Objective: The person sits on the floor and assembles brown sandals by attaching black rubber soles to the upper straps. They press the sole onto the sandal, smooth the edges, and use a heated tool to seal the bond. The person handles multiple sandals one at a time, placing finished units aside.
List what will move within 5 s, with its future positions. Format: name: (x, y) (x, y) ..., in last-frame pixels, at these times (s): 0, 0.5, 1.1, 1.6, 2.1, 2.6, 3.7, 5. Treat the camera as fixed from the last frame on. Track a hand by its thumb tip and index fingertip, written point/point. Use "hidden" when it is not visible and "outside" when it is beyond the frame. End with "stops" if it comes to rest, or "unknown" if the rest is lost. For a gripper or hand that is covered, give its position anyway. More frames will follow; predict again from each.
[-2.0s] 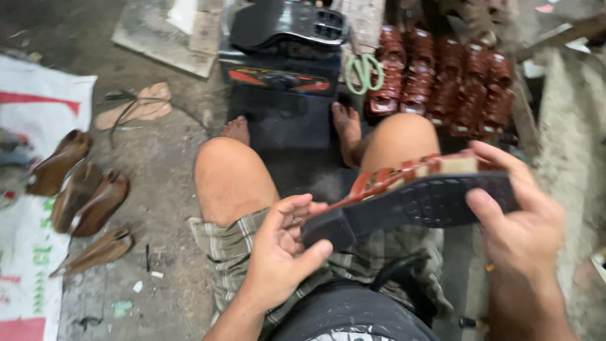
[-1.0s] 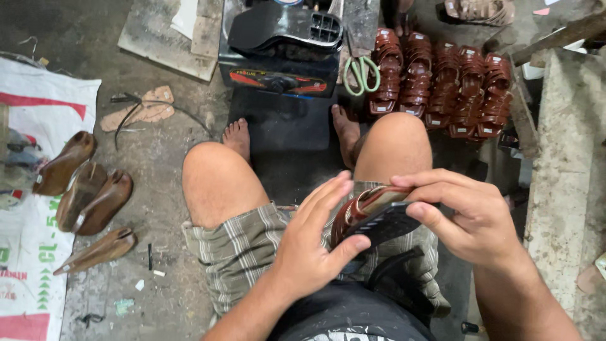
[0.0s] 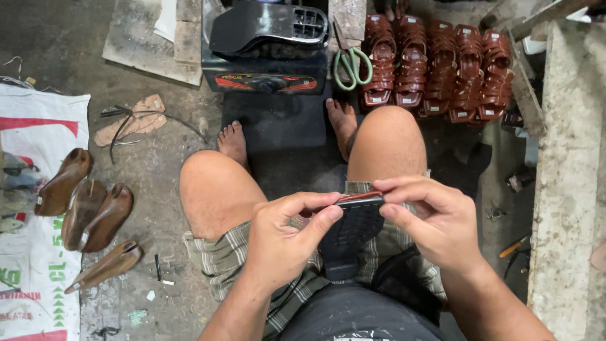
brown strappy sandal with black sole: (352, 227) (352, 233) (343, 192) (325, 196) (339, 191) (347, 195) (355, 198) (379, 204)
left hand: (336, 211)/(337, 195) (342, 207)/(341, 200) (327, 208)/(315, 185) (369, 202)/(362, 194) (361, 203)/(348, 192) (360, 199)/(351, 188) (319, 254)/(302, 220) (392, 291)/(379, 234)
right hand: (387, 210)/(388, 197) (378, 202)/(373, 192) (381, 206)/(384, 176) (380, 206)/(375, 182) (393, 203)/(383, 181) (409, 198)/(401, 178) (360, 220)/(357, 193) (407, 215)/(405, 197)

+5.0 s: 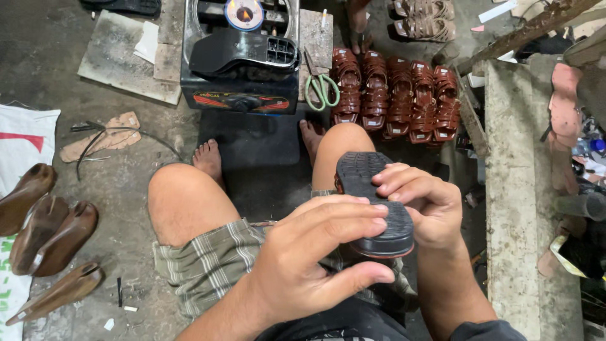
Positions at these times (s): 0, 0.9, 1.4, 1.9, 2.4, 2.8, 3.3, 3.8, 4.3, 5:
brown strappy sandal with black sole: (372, 201) (328, 208) (315, 244) (298, 223) (286, 241) (290, 236) (288, 234) (292, 241) (291, 238) (291, 230)
black-handled hammer: hidden hidden hidden hidden (419, 268) (376, 282) (367, 271) (365, 260) (368, 258) (361, 252)
left hand: (386, 278)/(374, 223) (336, 232)/(326, 206) (293, 210)/(309, 194) (317, 238)/(263, 167) (297, 254)/(279, 195) (312, 291)/(287, 190) (308, 285)/(287, 195) (305, 275)/(293, 201) (311, 288)/(290, 197) (316, 288)/(288, 193)
right hand: (397, 214)/(395, 198) (339, 228)/(325, 219) (334, 256)/(320, 247) (332, 275)/(324, 233) (398, 268)/(400, 240) (348, 290)/(347, 275) (338, 284)/(336, 273) (336, 274)/(333, 264) (342, 277)/(337, 267) (339, 280)/(332, 274)

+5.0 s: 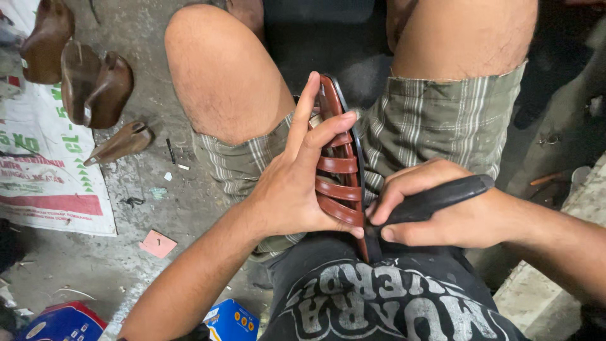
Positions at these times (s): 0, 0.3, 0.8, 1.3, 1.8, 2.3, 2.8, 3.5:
brown strappy sandal with black sole: (343, 169) (337, 172) (338, 181) (347, 186) (346, 201) (352, 197) (361, 180) (367, 203)
black-handled hammer: (428, 202) (438, 195) (440, 198) (445, 199) (445, 191) (458, 188) (480, 192) (489, 233)
left hand: (359, 239)/(348, 119) (351, 214)/(324, 101) (355, 216)/(330, 103) (358, 204)/(348, 112) (361, 209)/(355, 110) (365, 192)/(368, 112) (380, 195)/(380, 105) (386, 217)/(398, 166)
right hand: (391, 237)/(383, 225) (394, 216)/(392, 204) (390, 220)/(387, 207) (393, 215)/(393, 204) (397, 211)/(397, 198) (400, 199)/(401, 187) (416, 204)/(418, 190) (422, 228)/(432, 218)

